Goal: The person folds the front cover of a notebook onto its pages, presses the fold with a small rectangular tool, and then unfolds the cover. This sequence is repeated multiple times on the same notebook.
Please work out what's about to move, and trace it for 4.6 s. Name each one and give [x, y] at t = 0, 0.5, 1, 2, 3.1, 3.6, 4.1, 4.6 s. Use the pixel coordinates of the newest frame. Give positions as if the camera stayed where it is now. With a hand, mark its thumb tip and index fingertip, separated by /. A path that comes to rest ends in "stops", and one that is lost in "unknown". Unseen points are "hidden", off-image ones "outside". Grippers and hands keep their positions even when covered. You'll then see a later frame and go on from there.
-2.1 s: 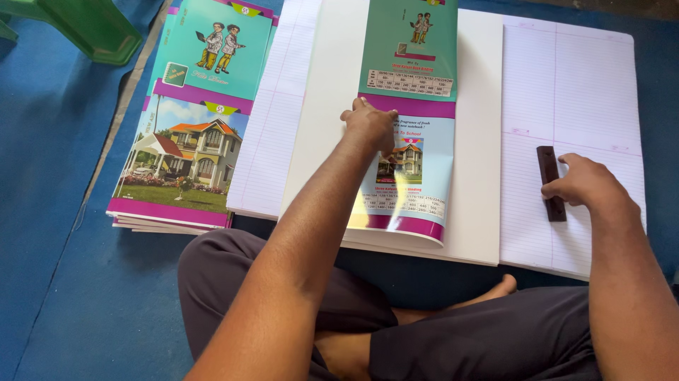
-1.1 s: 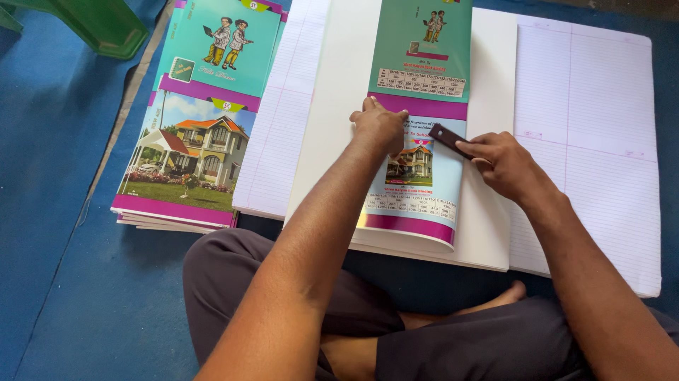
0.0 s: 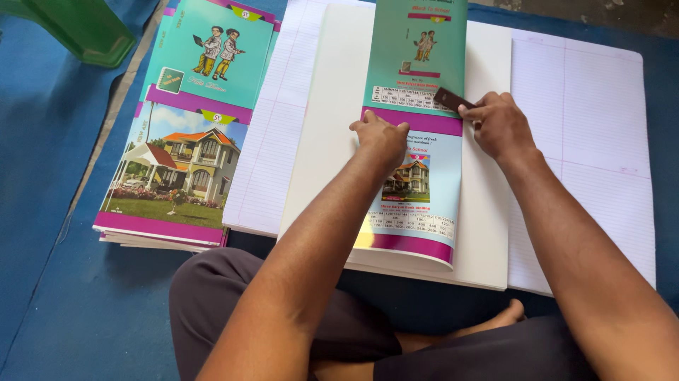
dark brown rectangular creasing tool: [459, 106] [463, 85] [471, 69] [477, 50] [456, 101] [448, 131] [441, 159] [433, 190]
printed teal and purple notebook cover: [415, 124] [414, 131] [416, 143] [418, 159] [411, 123] [410, 114] [408, 110] [407, 108]
left hand: [393, 160]/[401, 130] [395, 165]/[401, 139] [399, 185]/[402, 146] [400, 202]/[403, 160] [388, 157]/[402, 125] [386, 162]/[401, 115] [383, 157]/[398, 111] [384, 155]/[398, 109]
right hand: [465, 115]/[460, 117] [467, 96]/[467, 98] [473, 81]/[473, 81] [489, 73]/[477, 53] [471, 114]/[456, 97] [466, 144]/[446, 125] [462, 173]/[440, 151] [450, 196]/[431, 185]

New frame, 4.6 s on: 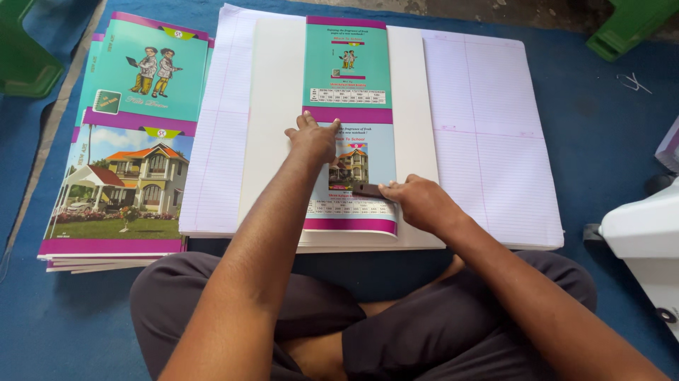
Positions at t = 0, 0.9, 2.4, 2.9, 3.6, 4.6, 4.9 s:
dark brown rectangular creasing tool: [379, 192] [373, 228] [456, 156] [459, 166] stops
printed teal and purple notebook cover: [348, 117] [343, 113] [335, 116] [335, 118] [329, 113] [309, 94] [278, 109]
left hand: [333, 165]/[340, 120] [330, 158]/[327, 121] [319, 158]/[314, 138] [334, 173]/[319, 151] [375, 168]/[336, 143] [320, 133]/[310, 101] [266, 120]/[252, 83]
right hand: [398, 195]/[380, 187] [391, 225]/[374, 220] [439, 162]/[447, 147] [377, 175]/[391, 158] [396, 135]/[371, 152] [407, 137]/[370, 155] [410, 138]/[373, 156]

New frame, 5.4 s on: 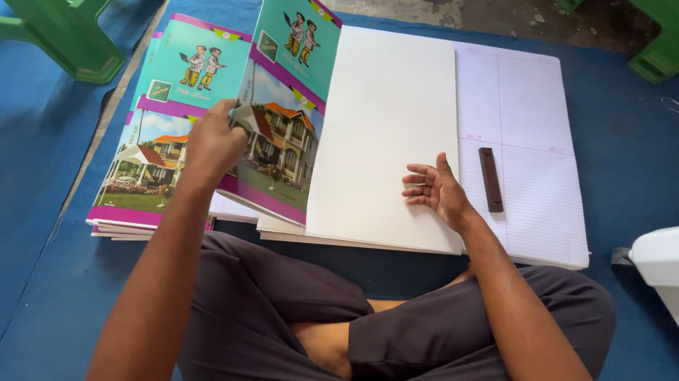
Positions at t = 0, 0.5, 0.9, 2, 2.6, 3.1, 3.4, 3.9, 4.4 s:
printed teal and purple notebook cover: [284, 101] [262, 105] [217, 106] [198, 120] [181, 119] stops
printed teal and purple notebook cover: [371, 138] [371, 138] [371, 138] [371, 138] [371, 138] [366, 139] [367, 138] [369, 136] [388, 139]
left hand: [234, 129]/[232, 100] [199, 138]/[197, 114] [159, 145]/[152, 118] [144, 159]/[133, 135] [271, 150]/[264, 135] [287, 174]/[269, 151] [285, 173]/[264, 150] [265, 152]/[264, 149] [290, 157]/[288, 144]
right hand: [446, 156]/[409, 169] [452, 158]/[414, 172] [456, 160]/[419, 174] [454, 184]/[459, 171] [448, 193]/[473, 182] [451, 186]/[474, 173] [455, 184]/[467, 166] [469, 180]/[474, 168] [483, 171]/[486, 151]

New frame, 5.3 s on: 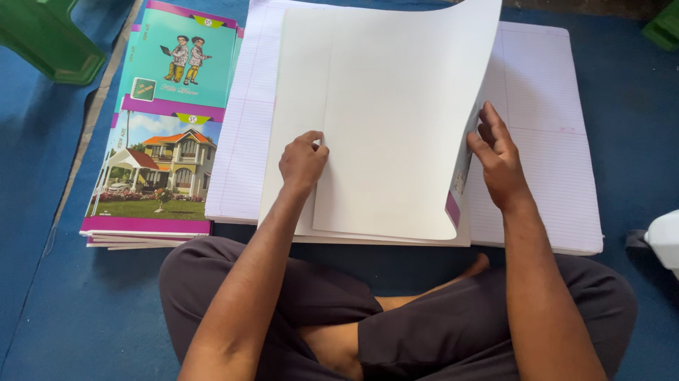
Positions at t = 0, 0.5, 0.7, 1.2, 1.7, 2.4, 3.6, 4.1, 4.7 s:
printed teal and purple notebook cover: [403, 125] [418, 119] [429, 114] [429, 93] [402, 95] [401, 95] [404, 100] stops
left hand: [322, 149]/[320, 136] [335, 146]/[328, 135] [337, 145]/[331, 130] [369, 127]/[372, 124] [372, 130]/[367, 138] [363, 131]/[359, 138] [345, 141]/[338, 132] [343, 140]/[339, 133] [373, 137]/[375, 126]
right hand: [471, 136]/[486, 105] [438, 142]/[447, 113] [425, 145]/[434, 117] [408, 140]/[415, 112] [380, 150]/[381, 127] [418, 119]/[434, 91] [411, 127]/[426, 97] [408, 128]/[423, 98] [405, 131]/[422, 101]

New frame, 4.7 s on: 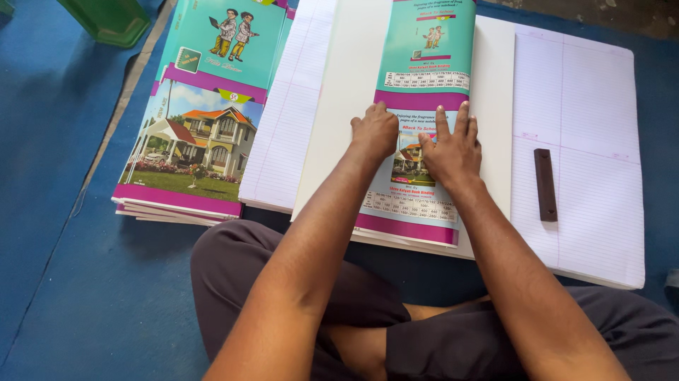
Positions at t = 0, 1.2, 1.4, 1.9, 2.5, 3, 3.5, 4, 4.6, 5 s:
dark brown rectangular creasing tool: [545, 184] [545, 184] [545, 184] [545, 184] [545, 184] [539, 185] [519, 143] [454, 145] [456, 133] [461, 103]
printed teal and purple notebook cover: [421, 106] [415, 119] [413, 119] [412, 115] [410, 113] [407, 113] [409, 115] [411, 115] stops
left hand: [389, 137]/[392, 127] [397, 140]/[398, 129] [394, 141]/[397, 129] [393, 136]/[396, 123] [390, 132]/[394, 121] [391, 122]/[381, 109] [387, 134]/[393, 121] [389, 137]/[394, 123] [393, 136]/[393, 126] [396, 141]/[392, 130]
right hand: [421, 135]/[441, 108] [411, 147]/[429, 110] [408, 145]/[426, 110] [444, 117]/[448, 103] [513, 163]/[531, 142] [521, 198]/[546, 165] [501, 160]/[504, 132] [456, 165]/[436, 151] [453, 150]/[441, 147] [458, 123]/[451, 122]

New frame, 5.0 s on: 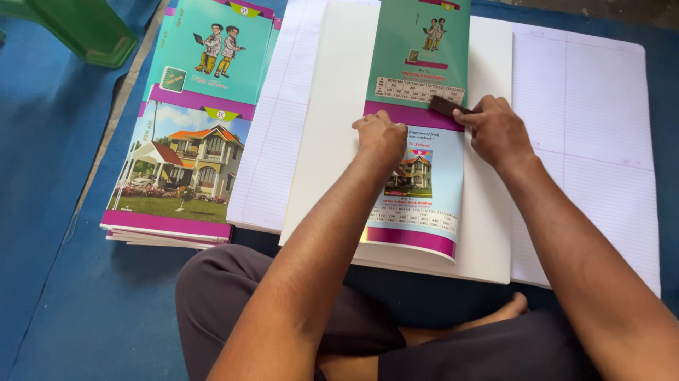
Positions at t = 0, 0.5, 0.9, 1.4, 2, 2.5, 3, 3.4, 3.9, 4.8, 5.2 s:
dark brown rectangular creasing tool: [455, 111] [461, 78] [469, 56] [472, 37] [473, 23] [466, 49] [471, 75] [472, 99] [473, 142] [455, 214] [447, 236]
printed teal and purple notebook cover: [416, 119] [416, 126] [415, 135] [416, 145] [415, 149] [415, 140] [413, 129] [413, 121] [412, 115] [408, 112] [406, 111]
left hand: [398, 141]/[394, 130] [399, 147]/[394, 135] [400, 150]/[388, 144] [394, 170]/[391, 149] [391, 186]/[393, 154] [396, 161]/[392, 149] [398, 145]/[391, 137] [400, 124]/[378, 119] [392, 131]/[396, 124] [382, 129]/[392, 115] [381, 134]/[390, 113]
right hand: [463, 120]/[456, 119] [463, 94]/[463, 95] [467, 79]/[468, 80] [477, 72]/[470, 60] [481, 67]/[477, 51] [479, 82]/[470, 74] [471, 103]/[464, 88] [471, 116]/[459, 104] [460, 151]/[448, 141] [456, 218]/[434, 202] [451, 234]/[430, 221]

